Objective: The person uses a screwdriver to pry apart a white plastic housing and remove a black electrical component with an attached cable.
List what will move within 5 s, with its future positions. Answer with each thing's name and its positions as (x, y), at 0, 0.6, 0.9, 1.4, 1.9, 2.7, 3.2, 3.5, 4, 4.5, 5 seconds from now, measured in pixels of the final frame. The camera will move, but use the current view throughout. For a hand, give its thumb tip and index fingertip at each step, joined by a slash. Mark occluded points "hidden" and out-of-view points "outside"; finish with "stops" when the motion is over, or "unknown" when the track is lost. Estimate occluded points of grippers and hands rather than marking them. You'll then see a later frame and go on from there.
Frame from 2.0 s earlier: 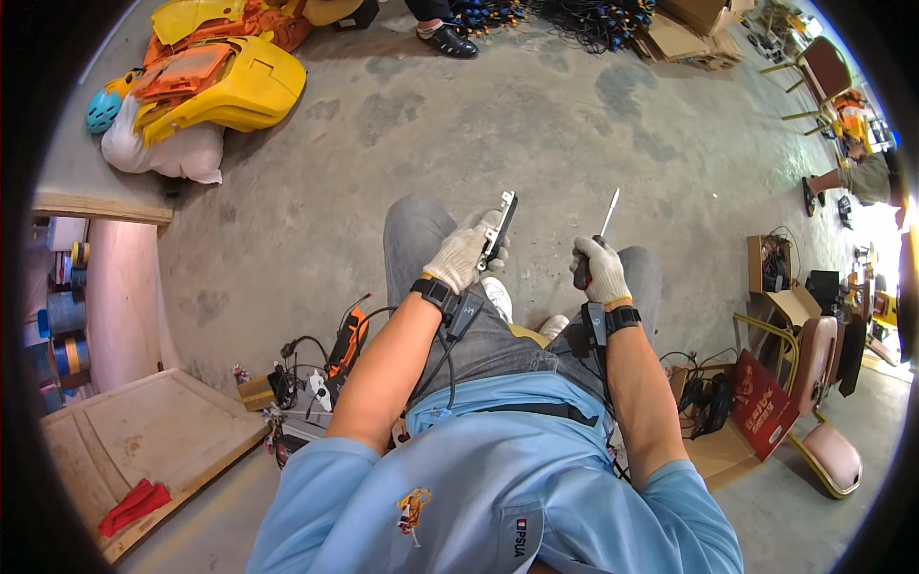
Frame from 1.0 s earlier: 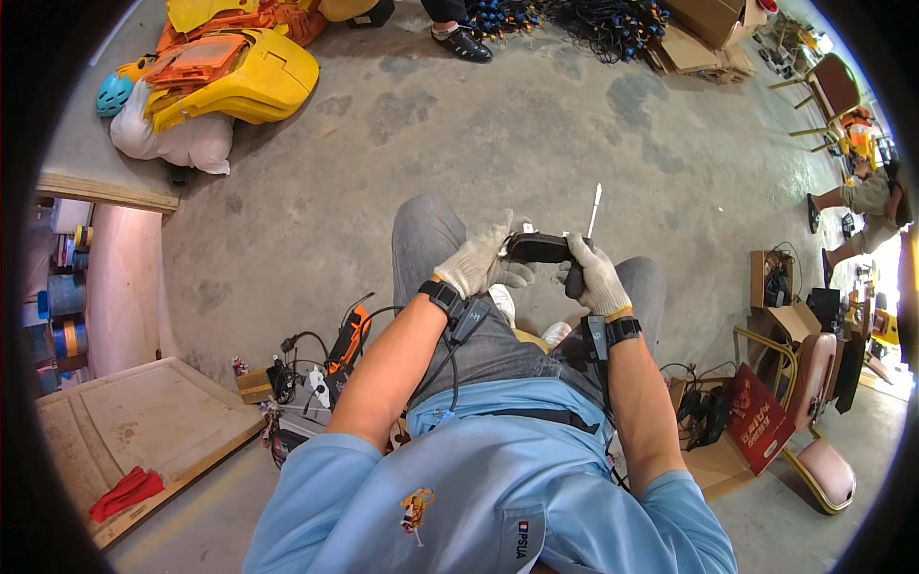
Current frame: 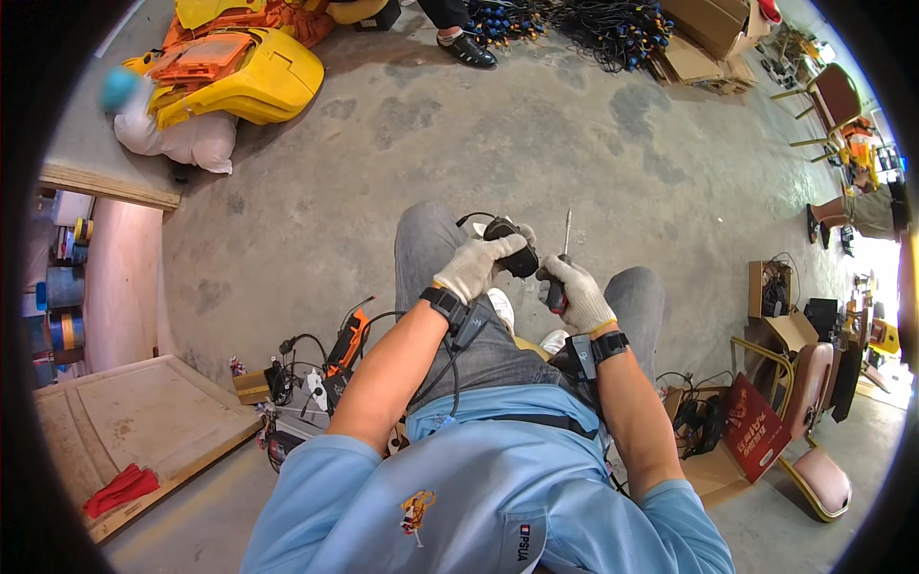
white plastic housing with display and cable: (503, 241) (516, 252) (520, 249) (526, 251) (527, 252) (514, 255) (518, 264) (517, 259) stops
black oval plastic cover: (511, 248) (522, 252) (529, 249) (533, 249) (535, 250) (526, 258) (543, 265) (556, 263) stops
flat-blade screwdriver with red and black handle: (561, 261) (539, 243) (529, 244) (536, 236) (544, 243) (533, 251) (552, 251) (575, 253) (585, 258) stops
left hand: (519, 239)/(527, 231) (508, 218)/(534, 239) (502, 214)/(535, 239) (522, 245)/(533, 255) (525, 241)/(533, 258) (515, 233)/(528, 246) (510, 229)/(523, 245) (520, 237)/(529, 247) (527, 248)/(534, 246) (510, 223)/(522, 242) (523, 265)/(528, 247)
right hand: (551, 254)/(543, 263) (525, 270)/(543, 246) (518, 274)/(542, 241) (519, 269)/(544, 244) (522, 269)/(545, 252) (512, 280)/(538, 252) (531, 273)/(544, 260) (563, 262)/(553, 262) (569, 268)/(566, 265) stops

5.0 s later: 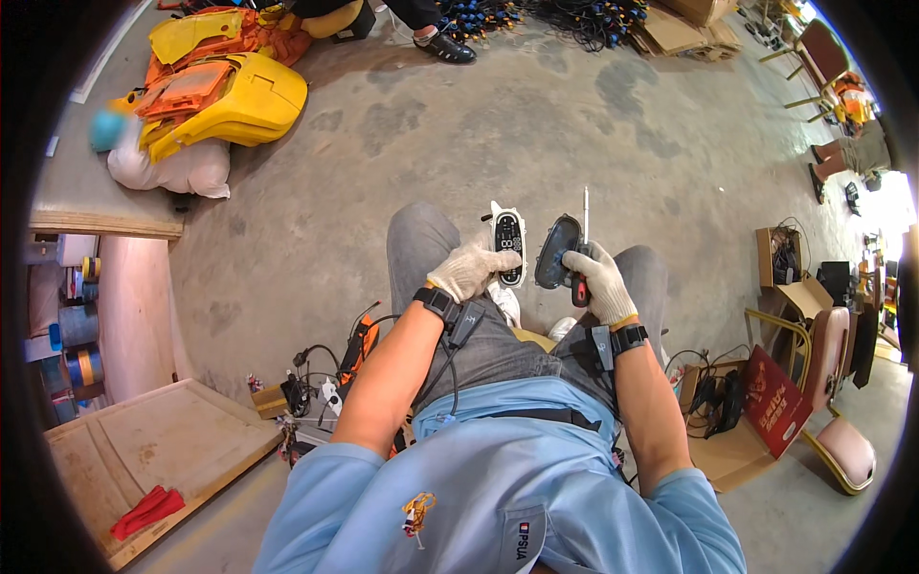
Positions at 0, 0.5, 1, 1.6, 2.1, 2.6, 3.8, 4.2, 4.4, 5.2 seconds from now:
black oval plastic cover: (557, 251) (557, 250) (563, 247) (560, 249) (554, 254) (543, 257) (539, 253) (535, 247) (528, 260) (519, 259)
flat-blade screwdriver with red and black handle: (583, 247) (583, 248) (588, 248) (585, 247) (582, 248) (571, 244) (572, 246) (568, 242) (562, 247) (556, 250)
left hand: (517, 257)/(521, 237) (511, 251)/(517, 234) (496, 217)/(509, 223) (507, 237)/(512, 224) (515, 248)/(523, 228) (519, 261)/(528, 235) (522, 254)/(534, 242) (509, 246)/(516, 237) (510, 235)/(524, 240) (525, 260)/(529, 248)
right hand: (566, 254)/(568, 255) (568, 253)/(565, 251) (575, 246)/(571, 247) (572, 248)/(569, 246) (564, 256)/(565, 252) (548, 259)/(553, 247) (556, 248)/(553, 238) (565, 247)/(561, 239) (547, 253)/(545, 246) (536, 254)/(536, 252)

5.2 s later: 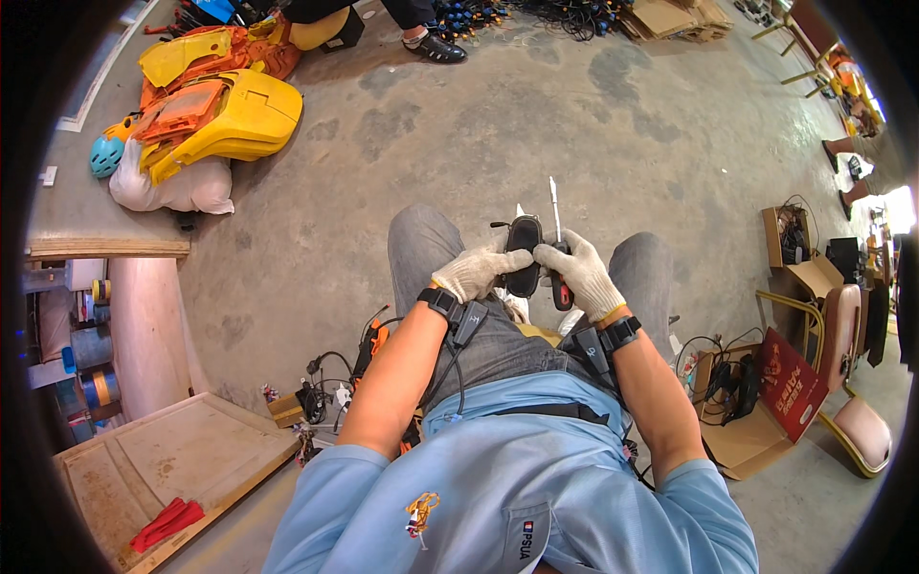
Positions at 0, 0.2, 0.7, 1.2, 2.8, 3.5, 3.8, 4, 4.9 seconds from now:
white plastic housing with display and cable: (517, 250) (518, 250) (515, 248) (517, 249) (499, 231) (483, 229) (481, 234) (478, 241) (490, 245)
black oval plastic cover: (523, 255) (524, 255) (520, 253) (521, 255) (503, 238) (488, 235) (485, 240) (481, 245) (492, 250)
flat-blade screwdriver with red and black handle: (559, 244) (563, 244) (561, 246) (557, 247) (543, 256) (530, 258) (539, 290) (559, 298) (566, 311)
left hand: (528, 256)/(532, 244) (529, 255)/(532, 244) (525, 249)/(529, 249) (530, 248)/(533, 245) (491, 212)/(513, 212) (502, 230)/(504, 209) (495, 229)/(491, 210) (502, 237)/(502, 225) (506, 247)/(507, 242)
right hand: (539, 249)/(539, 247) (542, 245)/(542, 243) (540, 249)/(543, 245) (537, 248)/(538, 247) (521, 259)/(527, 254) (512, 256)/(510, 252) (530, 258)/(521, 262) (557, 282)/(555, 286) (558, 309)/(559, 311)

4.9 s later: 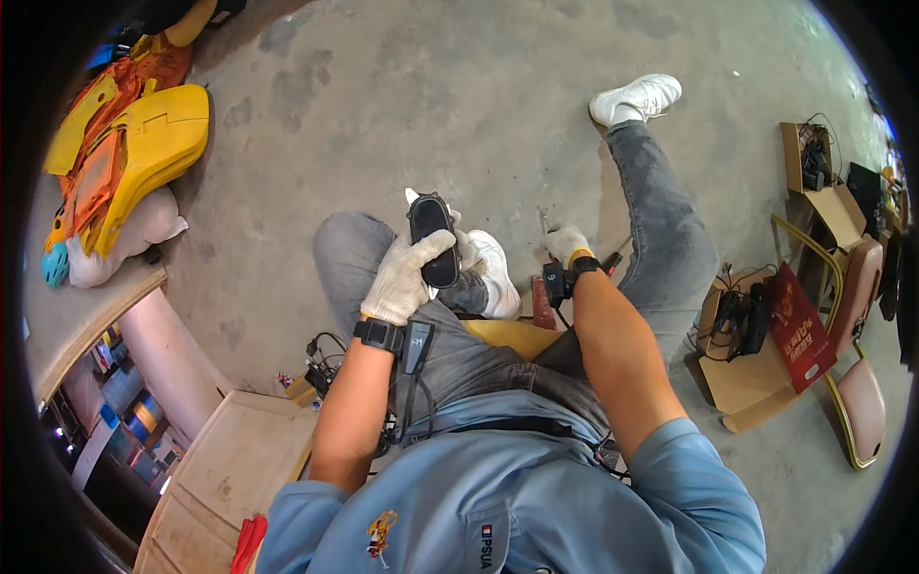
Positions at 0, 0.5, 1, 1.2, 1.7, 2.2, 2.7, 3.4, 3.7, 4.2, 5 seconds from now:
white plastic housing with display and cable: (429, 234) (428, 238) (427, 237) (426, 239) (425, 238) (426, 237) (428, 238) (434, 232) (423, 232) (403, 248) (409, 248)
black oval plastic cover: (434, 240) (432, 245) (431, 244) (430, 245) (430, 245) (430, 244) (432, 243) (439, 237) (428, 238) (407, 254) (414, 254)
flat-blade screwdriver with red and black handle: (553, 241) (548, 236) (547, 236) (547, 235) (549, 238) (554, 238) (558, 233) (693, 128) (710, 187) (619, 229) (606, 254)
left hand: (448, 237)/(453, 219) (447, 238)/(455, 222) (448, 240)/(457, 223) (452, 248)/(456, 226) (454, 246)/(457, 225) (452, 243)/(457, 225) (453, 241)/(460, 225) (455, 232)/(466, 221) (443, 225)/(454, 221) (416, 239)/(421, 237) (439, 248)/(437, 250)
right hand: (543, 241)/(546, 241) (535, 248)/(544, 244) (537, 248)/(545, 245) (538, 246)/(545, 244) (545, 243)/(548, 243) (546, 245)/(550, 244) (551, 239)/(554, 239) (690, 124)/(682, 120) (702, 189)/(696, 189) (596, 235)/(605, 234) (588, 254)/(584, 257)

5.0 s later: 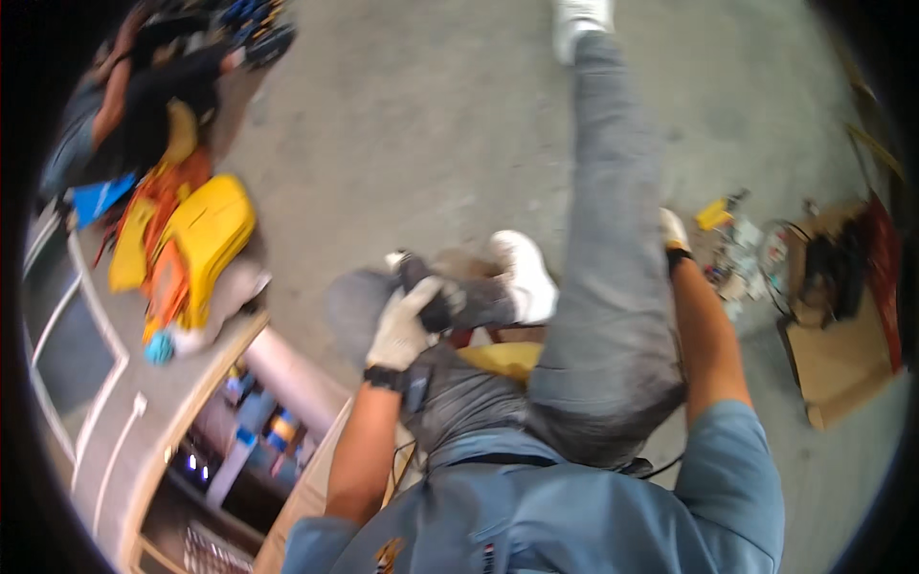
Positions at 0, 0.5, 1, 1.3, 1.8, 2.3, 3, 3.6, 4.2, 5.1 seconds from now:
white plastic housing with display and cable: (418, 287) (420, 286) (422, 287) (427, 285) (429, 273) (432, 275) (430, 282) (429, 270) (422, 262) (423, 269)
black oval plastic cover: (424, 291) (423, 291) (426, 291) (431, 288) (433, 276) (437, 279) (434, 287) (434, 273) (427, 263) (428, 272)
flat-blade screwdriver with red and black handle: (665, 222) (651, 205) stops
thin screwdriver with black and red handle: (665, 225) (668, 220) (676, 220) (712, 209) (595, 96) (512, 208) (532, 189) (495, 209) (422, 399) (423, 437)
left hand: (445, 280)/(450, 278) (431, 284)/(435, 273) (435, 286)/(439, 275) (443, 278)/(449, 260) (432, 271)/(447, 255) (432, 272)/(452, 258) (450, 289)/(461, 272) (447, 274)/(453, 253) (437, 268)/(441, 240) (442, 279)/(451, 251)
right hand: (654, 218)/(653, 221) (646, 230)/(657, 224) (651, 236)/(660, 229) (712, 214)/(717, 195) (699, 79)/(686, 42) (557, 174)/(571, 183) (565, 170)/(583, 180) (558, 175)/(572, 179) (574, 291)/(566, 267) (580, 325)/(570, 296)

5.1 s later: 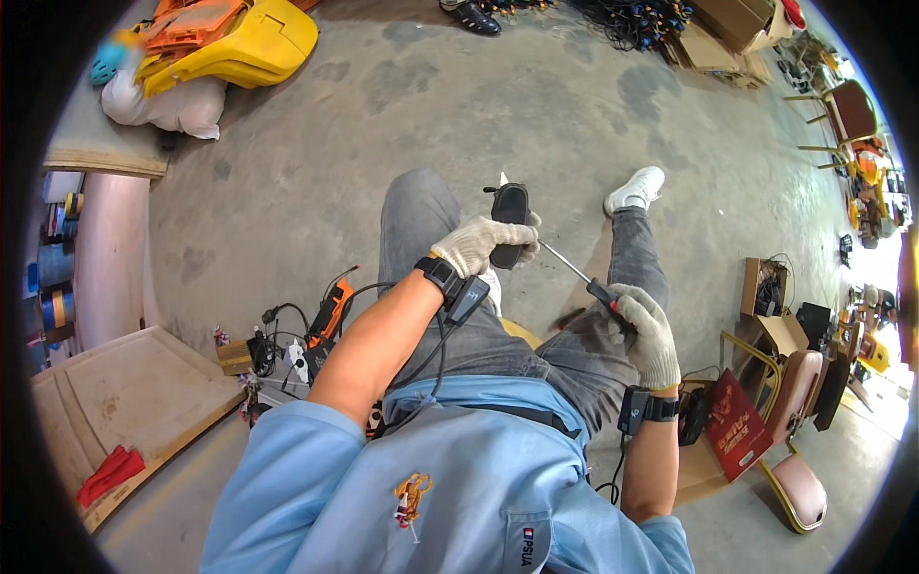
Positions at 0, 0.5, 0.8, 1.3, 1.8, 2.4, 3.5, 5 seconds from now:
left hand: (530, 234)/(535, 227) (525, 226)/(534, 223) (522, 212)/(535, 221) (526, 204)/(540, 237) (528, 207)/(540, 240) (532, 241)/(538, 236) (531, 229)/(537, 236) (534, 239)/(536, 236)

